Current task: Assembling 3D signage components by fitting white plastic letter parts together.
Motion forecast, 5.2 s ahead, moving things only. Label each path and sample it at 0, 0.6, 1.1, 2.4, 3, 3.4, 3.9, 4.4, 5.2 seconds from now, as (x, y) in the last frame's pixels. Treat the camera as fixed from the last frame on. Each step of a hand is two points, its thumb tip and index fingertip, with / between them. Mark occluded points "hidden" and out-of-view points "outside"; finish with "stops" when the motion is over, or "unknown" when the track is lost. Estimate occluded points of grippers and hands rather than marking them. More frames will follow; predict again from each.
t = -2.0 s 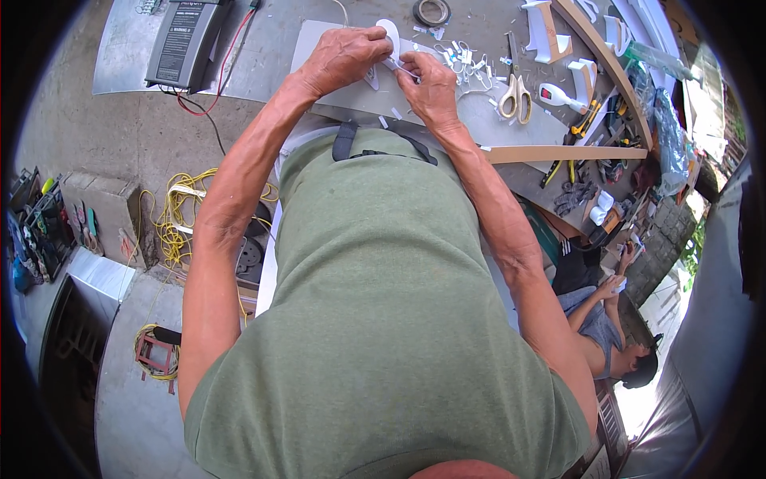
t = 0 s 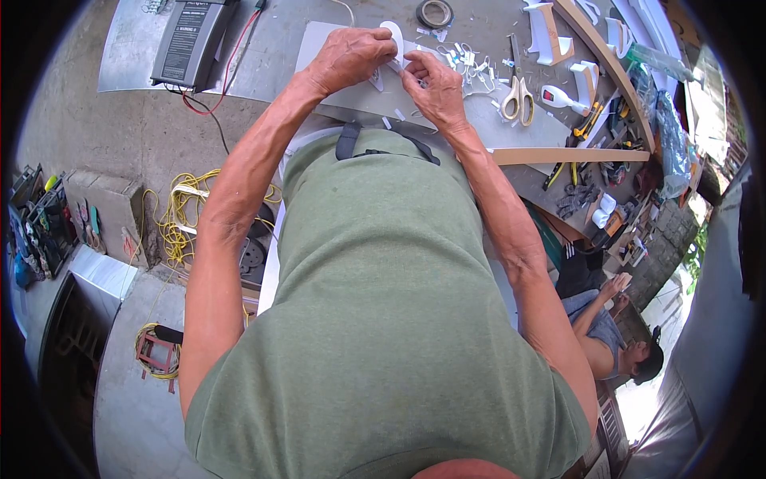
string of white LED modules: (472, 68) (472, 68) (472, 68) (449, 75) stops
left hand: (388, 55)/(391, 52) (388, 55)/(390, 52) (359, 33)/(361, 14) (389, 56)/(398, 44) (387, 58)/(399, 49) (386, 63)/(401, 56) (384, 65)/(403, 58) (380, 66)/(404, 56) (374, 74)/(393, 64)
right hand: (404, 72)/(406, 57) (402, 79)/(396, 63) (401, 78)/(394, 63) (429, 34)/(425, 27) (395, 18)/(389, 13) (394, 20)/(389, 13) (393, 20)/(384, 12) (390, 21)/(376, 9) (398, 29)/(391, 17)

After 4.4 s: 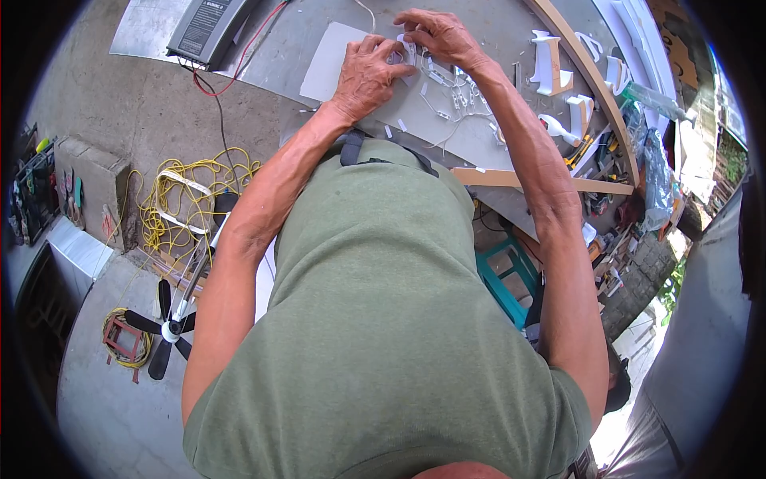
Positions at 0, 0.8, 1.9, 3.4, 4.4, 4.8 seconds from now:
white plastic letter W: (403, 61) (398, 59) hidden hidden (368, 78) (378, 75)
string of white LED modules: (456, 90) (455, 90) (467, 90) (468, 91) (484, 98) (484, 98)
cream-handled scissors: (517, 74) (517, 74) (510, 125) (430, 112) (507, 131) (507, 131)
left hand: (389, 77)/(414, 70) (383, 83)/(402, 76) (402, 74)/(398, 63) (402, 75)/(404, 67) (344, 92)/(337, 65) (353, 71)/(357, 52)
right hand: (406, 35)/(395, 21) (414, 43)/(408, 31) (507, 137)/(513, 131) (428, 135)/(425, 134) (428, 98)/(427, 84) (415, 90)/(418, 82)

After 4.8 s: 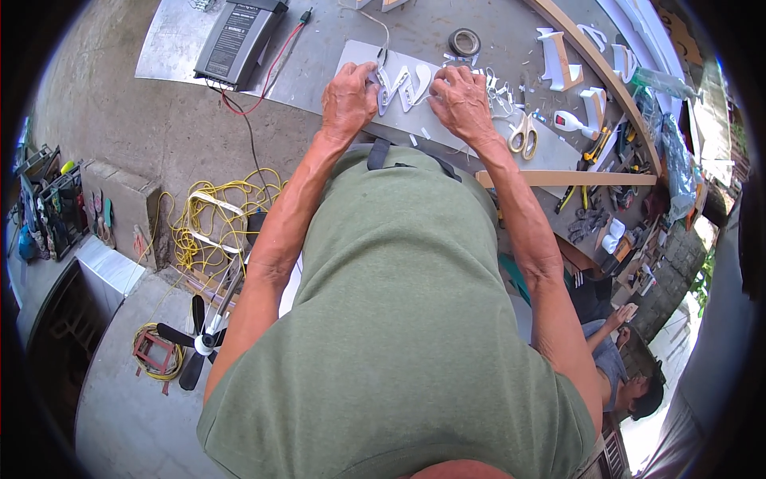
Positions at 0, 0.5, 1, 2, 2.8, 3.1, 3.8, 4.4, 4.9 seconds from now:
white plastic letter W: (397, 87) (402, 86) (417, 83) (381, 78) stops
short white LED strip: (429, 86) (429, 88) (429, 99) (404, 91) (396, 92) (392, 92) (402, 99) stops
left hand: (373, 85)/(375, 67) (378, 68)/(390, 52) (408, 110)/(419, 86) (400, 102)/(399, 90) (394, 101)/(393, 93) (391, 98)/(388, 90) (395, 108)/(393, 103) (397, 109)/(397, 102) (393, 111)/(391, 106)
right hand: (434, 99)/(436, 90) (431, 94)/(434, 84) (437, 107)/(431, 95) (410, 92)/(412, 90) (398, 91)/(396, 89) (459, 76)/(452, 69) (408, 107)/(401, 93) (408, 108)/(401, 100) (410, 104)/(404, 91)

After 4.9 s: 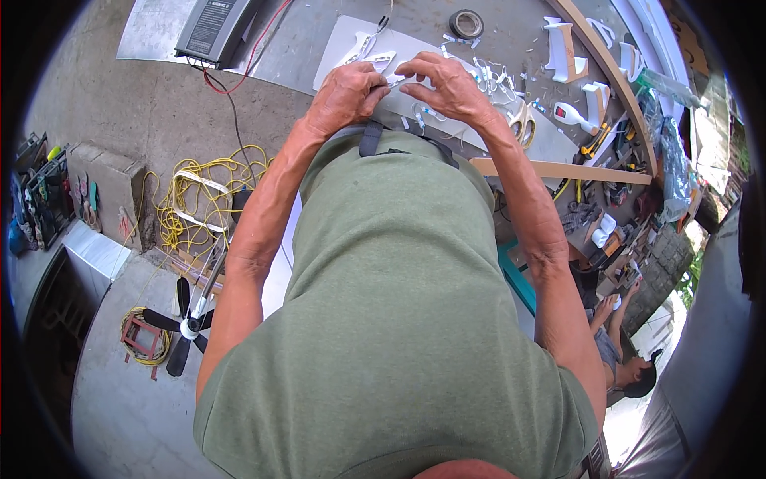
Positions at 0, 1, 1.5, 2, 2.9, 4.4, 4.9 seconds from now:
left hand: (386, 91)/(384, 85) (374, 90)/(378, 74) (371, 88)/(376, 73) (372, 87)/(374, 74) (368, 90)/(392, 79) stops
right hand: (404, 85)/(399, 71) (413, 73)/(408, 66) (414, 73)/(408, 66) (413, 74)/(407, 67) (413, 72)/(406, 65) stops

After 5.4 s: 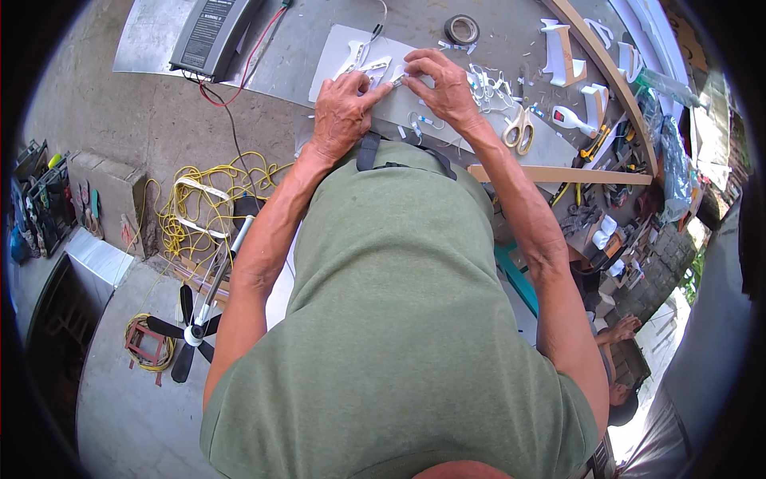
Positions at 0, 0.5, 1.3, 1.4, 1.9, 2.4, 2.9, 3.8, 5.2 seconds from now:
white plastic letter W: (371, 67) (372, 66) (372, 67) (372, 67) (371, 67) (372, 67) (373, 66) (377, 69) (401, 75)
left hand: (365, 100)/(391, 85) (366, 102)/(391, 86) (364, 102)/(393, 85) (365, 102)/(393, 85) (366, 99)/(382, 80) (375, 100)/(390, 86) (380, 100)/(394, 86) (360, 88)/(367, 68) (394, 89)/(405, 56)

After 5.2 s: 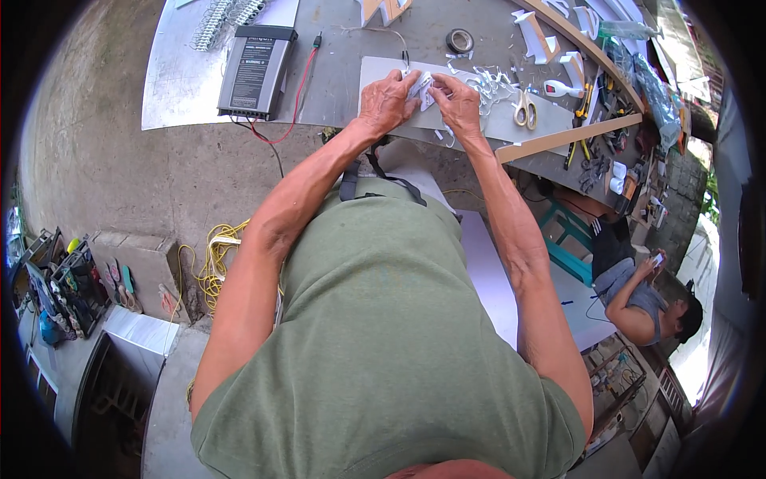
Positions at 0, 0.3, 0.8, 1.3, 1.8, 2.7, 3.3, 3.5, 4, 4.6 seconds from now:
left hand: (418, 102)/(419, 73) (424, 106)/(411, 79) (423, 101)/(431, 71) (424, 100)/(432, 75) (426, 99)/(432, 75) stops
right hand: (428, 90)/(431, 76) (434, 85)/(436, 75) (433, 90)/(435, 77) (436, 91)/(433, 80) (435, 91)/(435, 86) (440, 91)/(439, 81) (436, 86)/(443, 92) (435, 86)/(441, 93) (448, 95)/(439, 87) (434, 90)/(437, 85)

